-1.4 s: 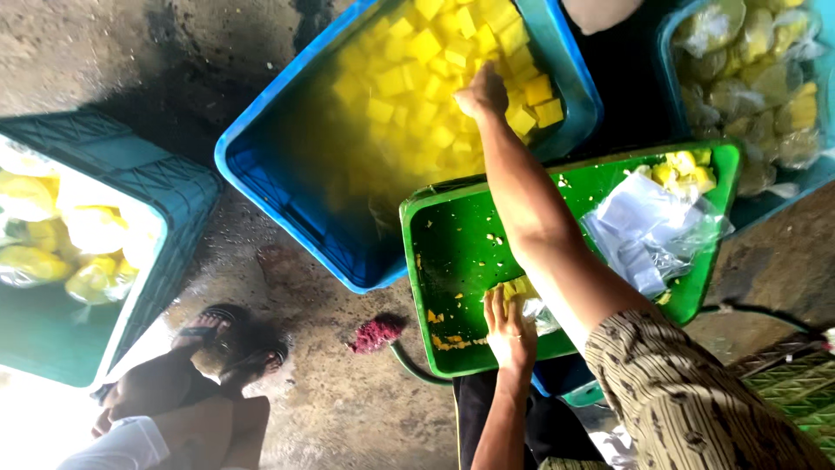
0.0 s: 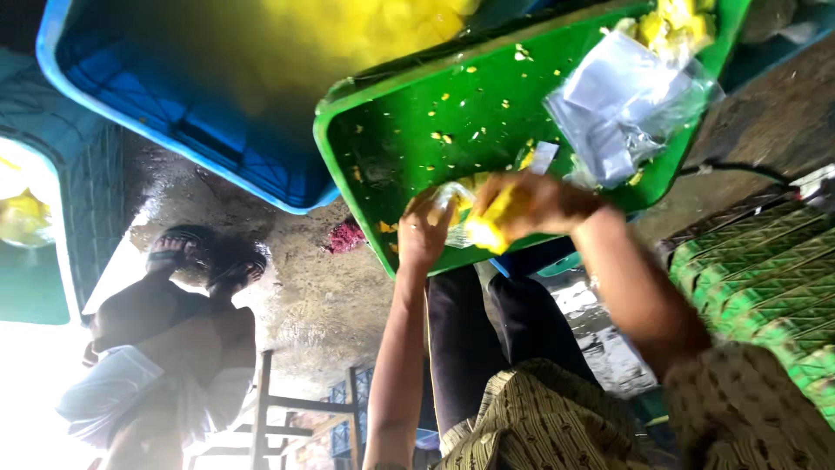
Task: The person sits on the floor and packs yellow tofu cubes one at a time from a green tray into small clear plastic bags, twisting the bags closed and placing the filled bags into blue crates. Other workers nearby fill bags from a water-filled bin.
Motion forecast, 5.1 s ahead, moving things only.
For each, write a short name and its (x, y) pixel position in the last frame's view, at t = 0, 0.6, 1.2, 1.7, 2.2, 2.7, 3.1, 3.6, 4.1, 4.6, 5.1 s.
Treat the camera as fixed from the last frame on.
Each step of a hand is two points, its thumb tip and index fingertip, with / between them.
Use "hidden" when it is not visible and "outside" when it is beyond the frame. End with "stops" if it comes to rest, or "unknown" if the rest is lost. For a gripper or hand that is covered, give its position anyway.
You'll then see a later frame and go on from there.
clear plastic bag of tofu: (457, 211) (459, 200) (474, 219) (502, 205) (500, 202) (476, 200) (455, 200) (454, 206) (454, 200) (462, 202) (473, 219)
handful of yellow tofu cubes: (496, 219) (453, 205) hidden hidden hidden hidden hidden hidden hidden hidden hidden
handful of yellow tofu cubes: hidden hidden hidden hidden hidden (525, 134) (535, 130) (493, 246) (462, 211) (462, 224) hidden
left hand: (452, 202)/(444, 188) (460, 215)/(456, 189) (458, 202)/(467, 177) (490, 205)/(469, 180) (486, 205)/(467, 176) (470, 205)/(444, 171) (449, 211)/(419, 175) (435, 200)/(430, 191) (438, 204)/(429, 186) (454, 201)/(459, 178) (466, 212)/(468, 175)
right hand: (504, 234)/(484, 208) (470, 208)/(478, 183) (493, 187)/(507, 150) outside unknown

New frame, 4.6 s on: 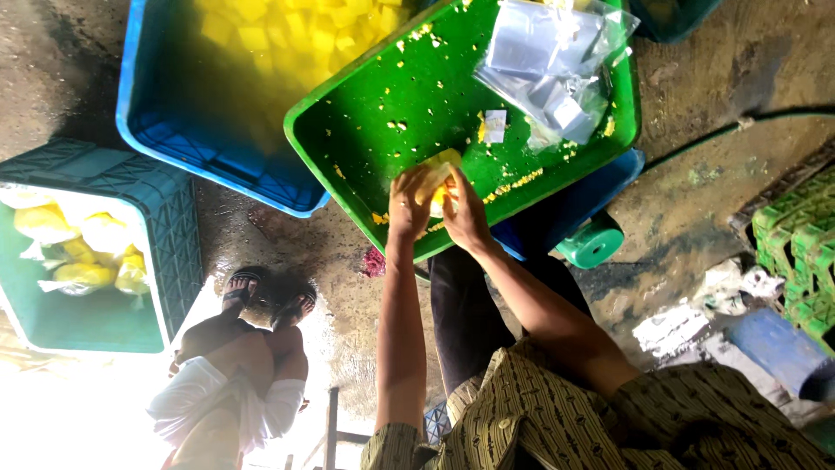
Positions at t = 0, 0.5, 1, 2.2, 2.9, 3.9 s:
clear plastic bag of tofu: (437, 180) (445, 190) (510, 268) (791, 324) outside hidden
left hand: (433, 182)/(431, 160) (441, 186)/(432, 152) (445, 278)/(440, 248) (795, 352)/outside (639, 260)/(617, 251) (626, 186)/(607, 201)
right hand: (445, 194)/(450, 157) (468, 200)/(470, 183) (418, 344)/(408, 327) (772, 327)/(723, 311) outside outside

